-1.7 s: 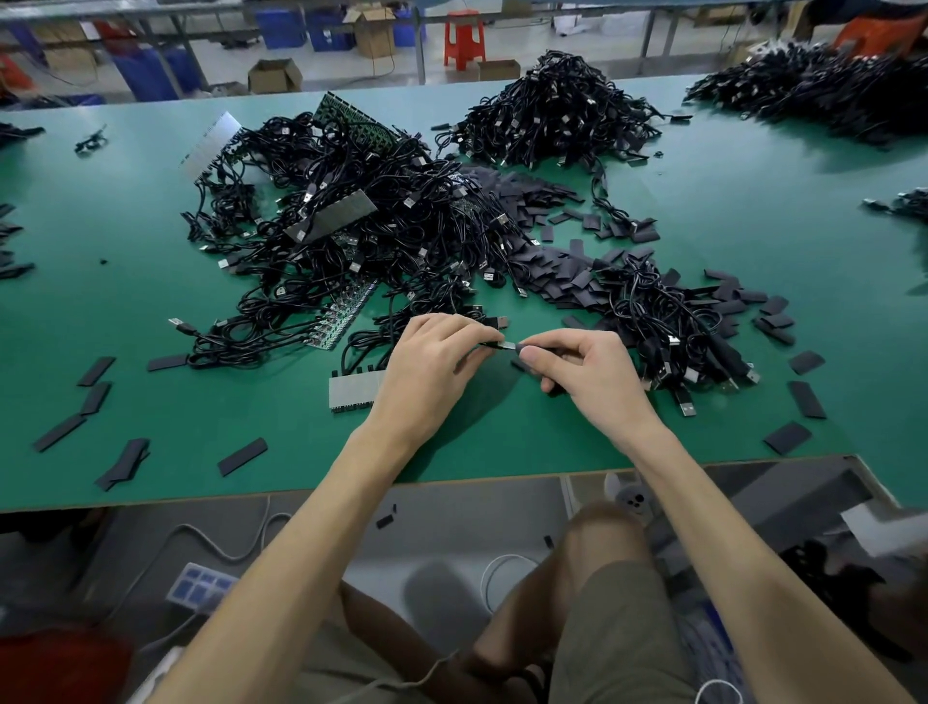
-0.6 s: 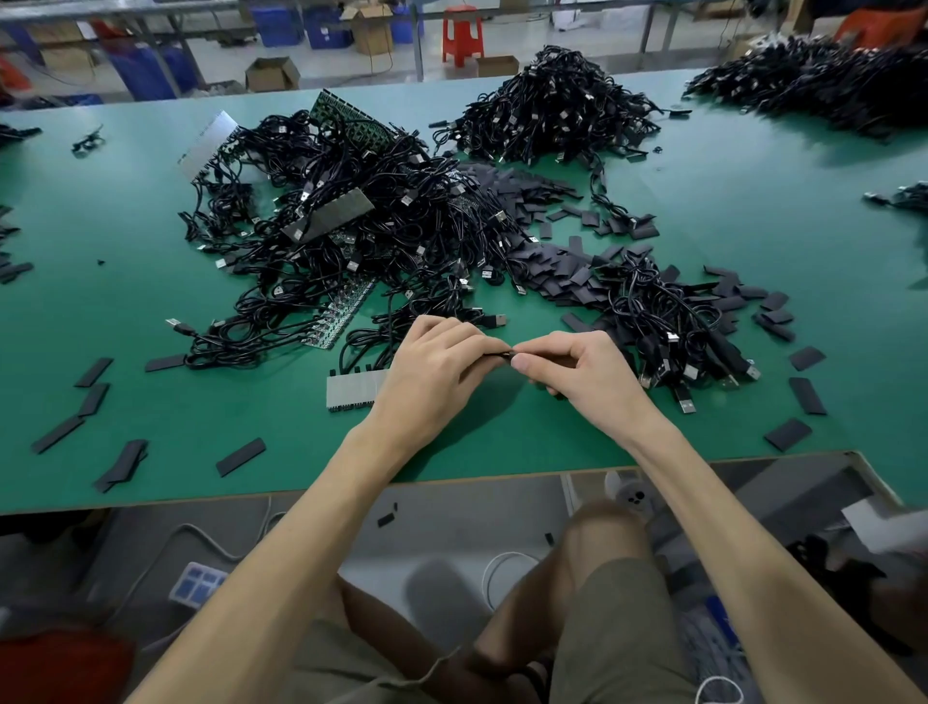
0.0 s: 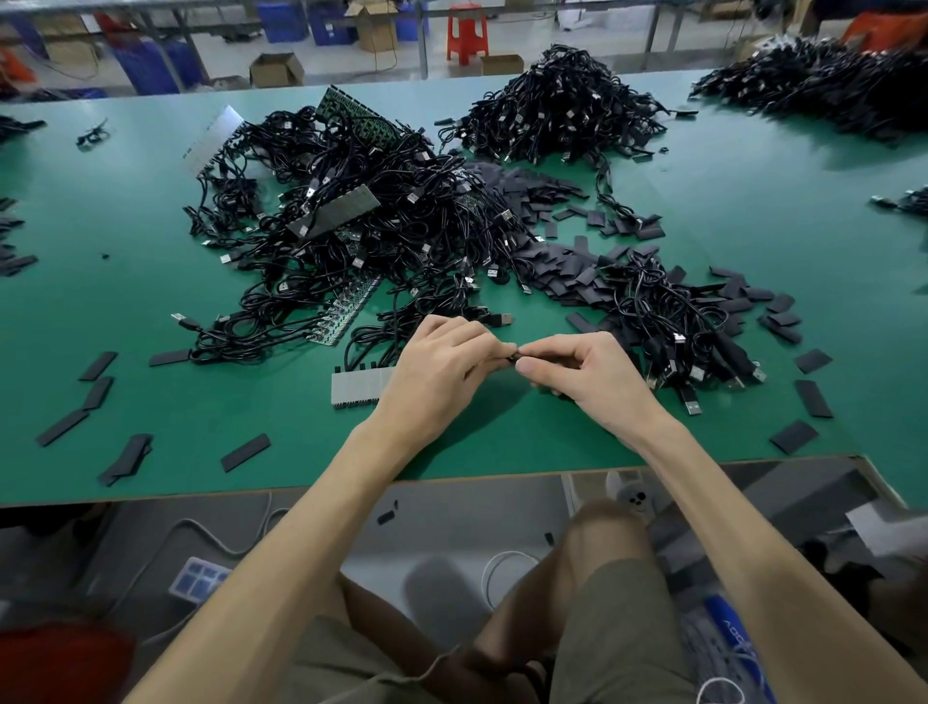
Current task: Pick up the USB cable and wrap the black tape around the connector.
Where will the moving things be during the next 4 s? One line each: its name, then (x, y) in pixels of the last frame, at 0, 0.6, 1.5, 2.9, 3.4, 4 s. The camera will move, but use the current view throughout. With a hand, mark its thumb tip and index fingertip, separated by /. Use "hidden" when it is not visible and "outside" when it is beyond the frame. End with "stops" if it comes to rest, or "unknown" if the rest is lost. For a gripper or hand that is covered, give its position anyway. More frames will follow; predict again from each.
left hand: (505, 353)/(503, 348) (504, 347)/(496, 345) (494, 345)/(483, 350) (499, 371)/(487, 365) (504, 372)/(487, 366) (507, 370)/(489, 356)

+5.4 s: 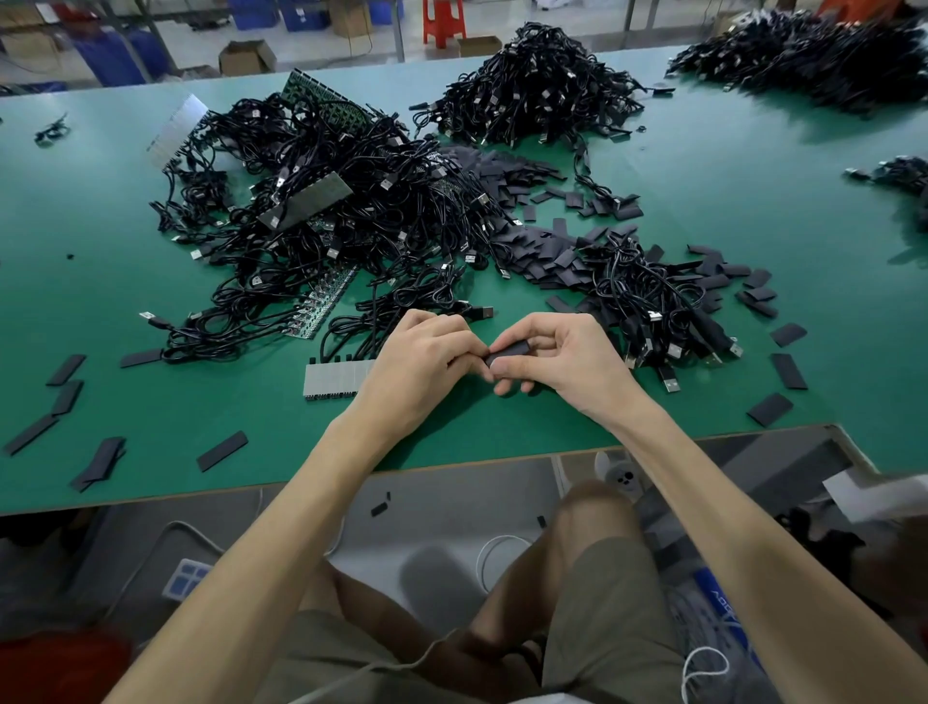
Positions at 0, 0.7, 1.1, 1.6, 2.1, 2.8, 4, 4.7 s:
black USB cable with small circuit board: (478, 357) (478, 348) (453, 307) (454, 315) (558, 201) (616, 296) hidden hidden
flat black sleeve: (508, 351) (504, 344) (516, 319) (484, 364) hidden hidden hidden hidden
silver circuit board panel with attached cables: (341, 377) (341, 377) (341, 377) (341, 377) (341, 377) (341, 377) hidden (470, 348)
left hand: (485, 358)/(478, 359) (488, 353)/(475, 348) (450, 311)/(452, 296) (451, 301)/(442, 285) (556, 209)/(551, 196) (618, 281)/(595, 295) (435, 355)/(433, 321) (481, 359)/(477, 344)
right hand: (493, 367)/(495, 350) (521, 325)/(503, 320) (536, 311)/(517, 304) (498, 359)/(484, 358) (476, 384)/(480, 358) (485, 380)/(494, 376) (487, 355)/(483, 352) (487, 365)/(479, 327)

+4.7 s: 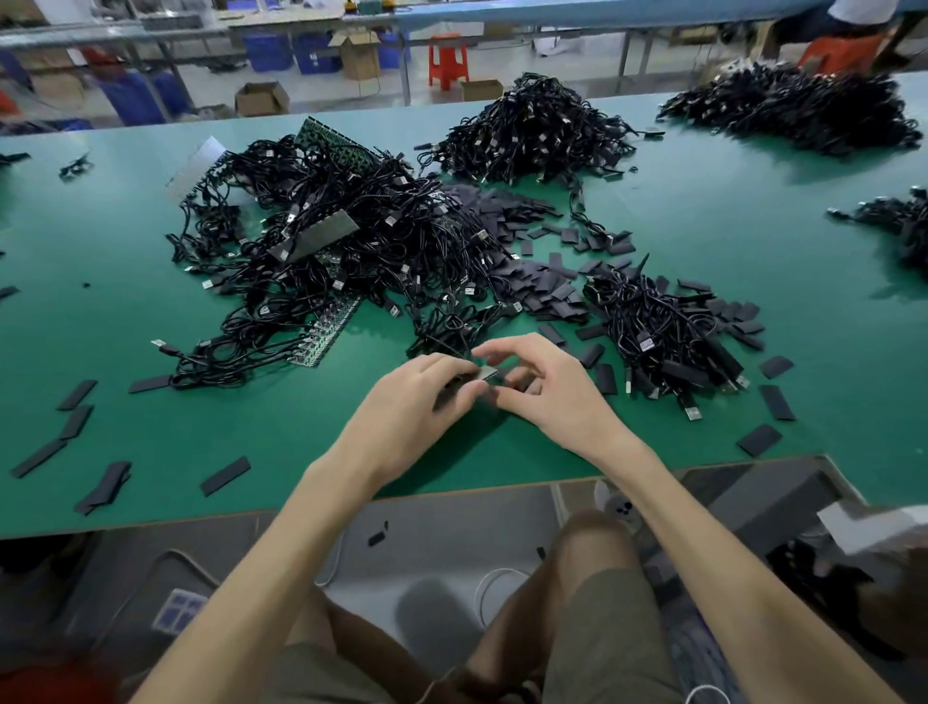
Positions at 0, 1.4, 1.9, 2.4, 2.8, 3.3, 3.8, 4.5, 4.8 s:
silver circuit board panel with attached cables: (467, 377) (463, 386) (463, 383) (432, 374) (395, 363) (350, 351) stops
black USB cable with small circuit board: hidden hidden hidden (505, 319) (501, 321) (488, 326) (495, 336) (492, 339) (446, 368)
left hand: (478, 387)/(475, 373) (481, 381)/(469, 383) (478, 375)/(459, 386) (454, 370)/(438, 367) (364, 363)/(380, 313) (439, 340)/(448, 303) (511, 358)/(517, 309) (501, 339)/(490, 346) (491, 293)/(472, 308)
right hand: (484, 393)/(476, 357) (491, 387)/(500, 380) (490, 386)/(499, 384) (550, 322)/(562, 318) (562, 320)/(572, 312) (534, 330)/(535, 317) (523, 345)/(508, 343) (520, 339)/(523, 321) (498, 375)/(511, 349)

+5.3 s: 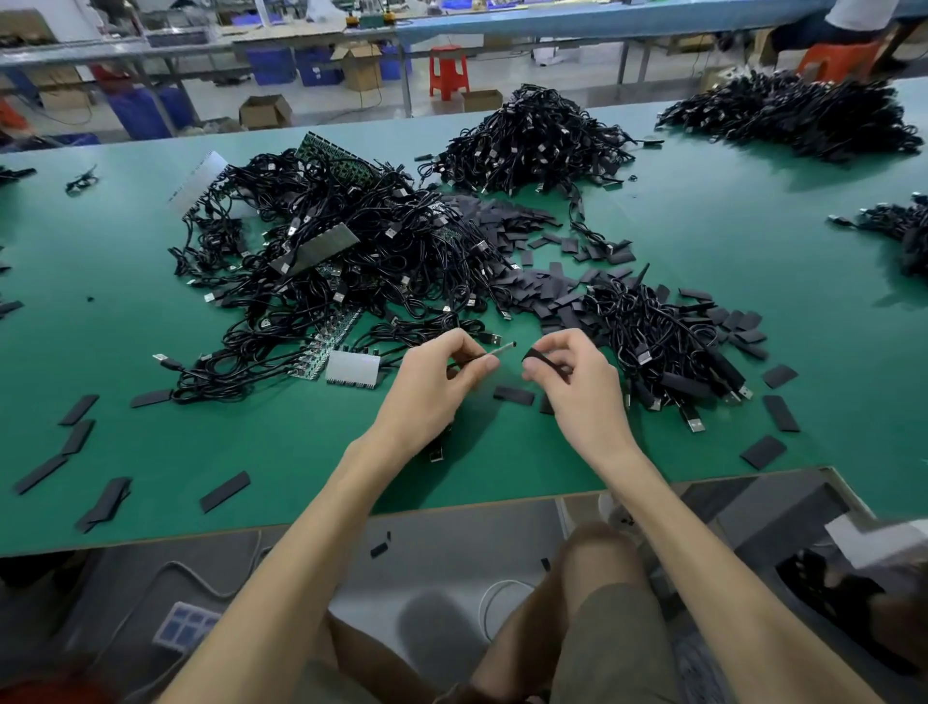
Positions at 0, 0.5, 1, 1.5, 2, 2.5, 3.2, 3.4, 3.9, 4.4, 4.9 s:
flat black sleeve: (547, 361) (544, 366) (523, 372) (526, 367) (523, 376) (524, 372) (516, 380) (514, 379) (517, 377) (516, 380) (511, 387)
left hand: (492, 359)/(483, 371) (474, 332)/(477, 347) (466, 353)/(465, 380) (469, 355)/(460, 366) (464, 349)/(457, 367) (463, 349)/(456, 371) (458, 348)/(441, 378) (458, 348)/(441, 378) (460, 352)/(442, 378) (462, 355)/(443, 379) (478, 366)/(465, 380)
right hand: (527, 362)/(535, 354) (520, 361)/(513, 357) (508, 374)/(503, 355) (510, 369)/(504, 370) (508, 375)/(497, 377) (509, 367)/(502, 372) (497, 384)/(487, 379) (495, 383)/(487, 377) (496, 381)/(489, 372) (493, 385)/(489, 373) (488, 393)/(487, 375)

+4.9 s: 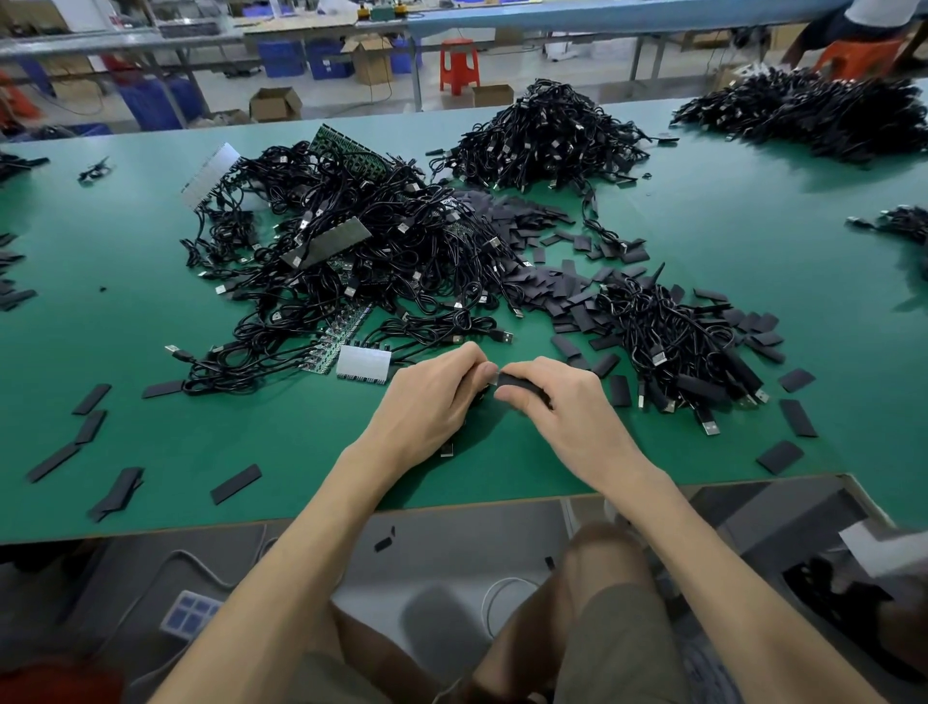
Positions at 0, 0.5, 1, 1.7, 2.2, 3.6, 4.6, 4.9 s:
left hand: (491, 363)/(477, 377) (494, 367)/(484, 375) (492, 363)/(481, 366) (499, 370)/(510, 358) (491, 367)/(499, 362) (485, 373)/(484, 370) stops
right hand: (500, 390)/(499, 372) (507, 375)/(498, 377) (509, 377)/(502, 375) (511, 367)/(513, 401) (512, 364)/(512, 401) (504, 378)/(502, 407) (503, 389)/(495, 387) (502, 388)/(493, 392)

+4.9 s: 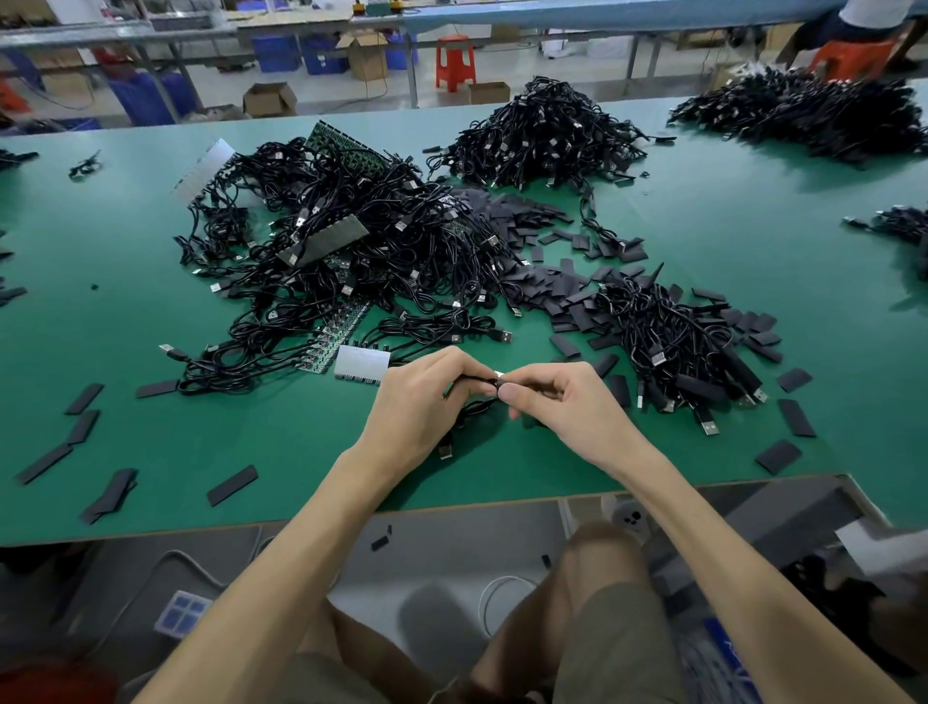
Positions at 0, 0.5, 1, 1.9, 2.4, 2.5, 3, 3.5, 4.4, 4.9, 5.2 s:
silver circuit board panel with attached cables: (361, 363) (361, 363) (361, 363) (361, 363) (361, 363) (361, 363) (361, 363) (361, 363) (457, 386) (487, 391) (487, 389)
black USB cable with small circuit board: (471, 406) (471, 405) (471, 406) (490, 372) (488, 348) (488, 332) (621, 296) (626, 299) hidden hidden hidden
flat black sleeve: (519, 382) (508, 368) (508, 375) (547, 338) (563, 319) hidden hidden hidden hidden hidden hidden
left hand: (485, 380)/(483, 374) (484, 368)/(479, 357) (480, 377)/(474, 369) (481, 356)/(476, 340) (483, 350)/(487, 340) (483, 333)/(485, 328) (631, 280)/(627, 298) (604, 296)/(606, 285) (459, 378)/(458, 364) (501, 385)/(494, 376) (505, 385)/(490, 384)
right hand: (501, 389)/(492, 393) (511, 379)/(510, 365) (508, 387)/(506, 368) (567, 340)/(558, 326) (592, 326)/(571, 314) (577, 331)/(560, 316) (533, 370)/(530, 357) (540, 384)/(529, 372) (511, 381)/(514, 356) (508, 386)/(508, 375) (511, 385)/(512, 379)

